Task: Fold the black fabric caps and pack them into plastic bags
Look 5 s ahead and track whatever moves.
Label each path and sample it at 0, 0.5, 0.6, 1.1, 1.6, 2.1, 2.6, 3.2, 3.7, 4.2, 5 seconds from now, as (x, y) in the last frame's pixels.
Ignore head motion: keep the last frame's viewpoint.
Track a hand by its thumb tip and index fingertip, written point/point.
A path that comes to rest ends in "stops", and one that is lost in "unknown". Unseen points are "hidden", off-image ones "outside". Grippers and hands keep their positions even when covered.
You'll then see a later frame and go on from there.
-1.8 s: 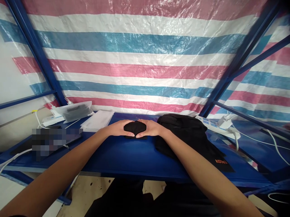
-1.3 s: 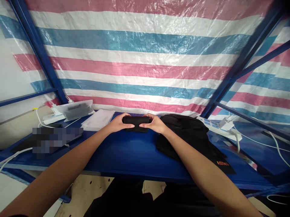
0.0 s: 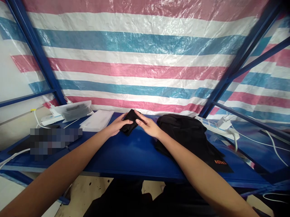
black fabric cap: (130, 122) (134, 118) (134, 118) (143, 116) (142, 117) (142, 117) stops
frosted plastic bag: (98, 121) (98, 121) (98, 121) (98, 121) (101, 121) (101, 121) (101, 121) (101, 122) (102, 121) (104, 115) (118, 118)
left hand: (134, 122)/(133, 114) (136, 128)/(133, 107) (136, 129)/(133, 107) (118, 114)/(117, 114) (105, 116)/(105, 115) (111, 117)/(107, 116) (110, 120)/(108, 120) (111, 120)/(108, 120) (105, 118)/(106, 114) (111, 111)/(108, 105) (118, 111)/(119, 110)
right hand: (137, 121)/(135, 110) (134, 130)/(136, 109) (134, 129)/(136, 109) (141, 119)/(146, 107) (140, 120)/(145, 108) (140, 121)/(145, 109) (139, 121)/(144, 109) (139, 121)/(144, 109) (139, 121)/(144, 109) stops

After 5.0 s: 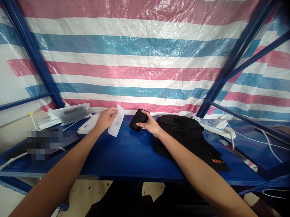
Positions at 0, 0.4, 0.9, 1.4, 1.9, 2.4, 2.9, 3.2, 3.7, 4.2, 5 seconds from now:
black fabric cap: (139, 120) (139, 115) (136, 110) (135, 112) (136, 113) (136, 112) (135, 113) (131, 115) (130, 118) (132, 118) (126, 122)
frosted plastic bag: (116, 121) (123, 118) (131, 130) (125, 128) (127, 126) (125, 129) (126, 127) (124, 125) (127, 125) (130, 123) (125, 114)
left hand: (116, 113)/(118, 112) (125, 122)/(120, 113) (134, 125)/(130, 118) (128, 123)/(130, 110) (131, 126)/(132, 115) (133, 124)/(133, 113) (128, 122)/(132, 107) (126, 118)/(131, 106) (127, 120)/(134, 109) (127, 121)/(134, 110) (124, 112)/(121, 116)
right hand: (137, 124)/(141, 112) (137, 119)/(143, 107) (132, 122)/(137, 108) (133, 123)/(131, 113) (137, 116)/(144, 109) (135, 119)/(143, 109) (131, 125)/(132, 113) (129, 126)/(128, 118) (135, 128)/(130, 126) (135, 126)/(132, 123) (130, 131)/(126, 129)

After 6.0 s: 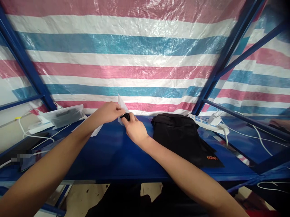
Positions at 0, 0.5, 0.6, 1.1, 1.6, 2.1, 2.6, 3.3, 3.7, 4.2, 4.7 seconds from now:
black fabric cap: (126, 118) (122, 118) (120, 119) (120, 122) (120, 122) (122, 119) (122, 120) (122, 120) (124, 118) stops
frosted plastic bag: (121, 110) (116, 117) (117, 118) (116, 122) (119, 123) (122, 119) (124, 121) (125, 121) (126, 120) (126, 119) (128, 121)
left hand: (124, 112)/(116, 115) (120, 116)/(118, 98) (123, 120)/(120, 102) (119, 117)/(118, 107) (125, 122)/(121, 111) (123, 121)/(123, 114) (127, 125)/(125, 115) (125, 124)/(125, 120) (126, 126)/(127, 121) (126, 126)/(127, 120) (129, 131)/(128, 126)
right hand: (129, 125)/(123, 121) (126, 124)/(123, 120) (125, 125)/(123, 121) (126, 121)/(129, 115) (126, 122)/(127, 119) (128, 119)/(131, 117) (125, 126)/(127, 122) (126, 125)/(127, 120) (130, 121)/(132, 118) (127, 121)/(129, 116) (128, 120)/(129, 119)

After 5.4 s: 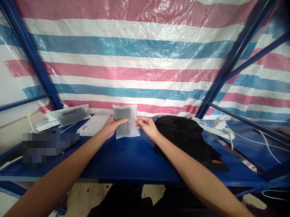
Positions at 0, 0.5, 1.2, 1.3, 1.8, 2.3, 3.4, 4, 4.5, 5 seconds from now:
black fabric cap: (124, 121) (126, 115) (134, 121) (132, 124) (133, 122) (130, 122) (74, 120) (76, 121) stops
frosted plastic bag: (126, 121) (127, 115) (130, 123) (131, 123) (133, 121) (130, 120) (73, 118) (76, 119) stops
black fabric cap: (182, 138) (182, 138) (182, 138) (182, 138) (182, 138) (182, 138) (182, 138) (182, 138) (176, 138) (144, 142)
left hand: (128, 120)/(127, 117) (120, 113)/(119, 112) (129, 122)/(130, 122) (129, 124)/(132, 124) (125, 117)/(125, 118) (119, 113)/(118, 117) unknown
right hand: (136, 118)/(133, 122) (139, 116)/(141, 119) (133, 123)/(131, 116) (129, 127)/(126, 122) (142, 116)/(140, 116) (145, 114)/(146, 116) (86, 105)/(89, 107) (136, 120)/(140, 118) (164, 123)/(161, 119) (148, 121)/(145, 119)

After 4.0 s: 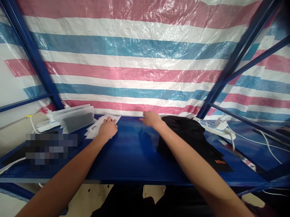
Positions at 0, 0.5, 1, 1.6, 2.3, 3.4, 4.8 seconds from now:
black fabric cap: (187, 138) (181, 139) (155, 145) (138, 146) (146, 138) (133, 151) (140, 134)
left hand: (115, 125)/(116, 122) (115, 124)/(117, 118) (124, 119)/(125, 120) (129, 124)/(132, 121) (157, 148)/(159, 147) (126, 181)/(140, 162) (141, 138)/(142, 125)
right hand: (139, 120)/(143, 118) (166, 123)/(163, 119) (152, 121)/(149, 119) (153, 120)/(154, 122) (154, 119)/(152, 116) (138, 114)/(139, 111) (135, 129)/(133, 119)

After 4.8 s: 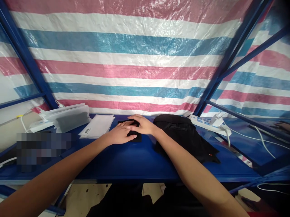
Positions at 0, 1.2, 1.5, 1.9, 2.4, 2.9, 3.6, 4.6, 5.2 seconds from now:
black fabric cap: (131, 131) (128, 118) (127, 115) (128, 116) (129, 117) (137, 114) (136, 117) (128, 126) (131, 127)
frosted plastic bag: (98, 126) (98, 126) (98, 126) (98, 126) (98, 126) (98, 126) (100, 125) (114, 116) (119, 110)
left hand: (136, 136)/(138, 124) (129, 125)/(127, 119) (128, 121)/(128, 117) (131, 126)/(128, 115) (129, 124)/(130, 113) (120, 119)/(119, 117) (106, 119)/(109, 116) (119, 120)/(121, 114) (119, 123)/(132, 110)
right hand: (129, 128)/(128, 118) (136, 119)/(136, 113) (140, 108)/(135, 105) (129, 120)/(128, 107) (128, 122)/(131, 105) (133, 121)/(136, 105) (133, 123)/(135, 109) (127, 126)/(121, 121) (129, 125)/(123, 123)

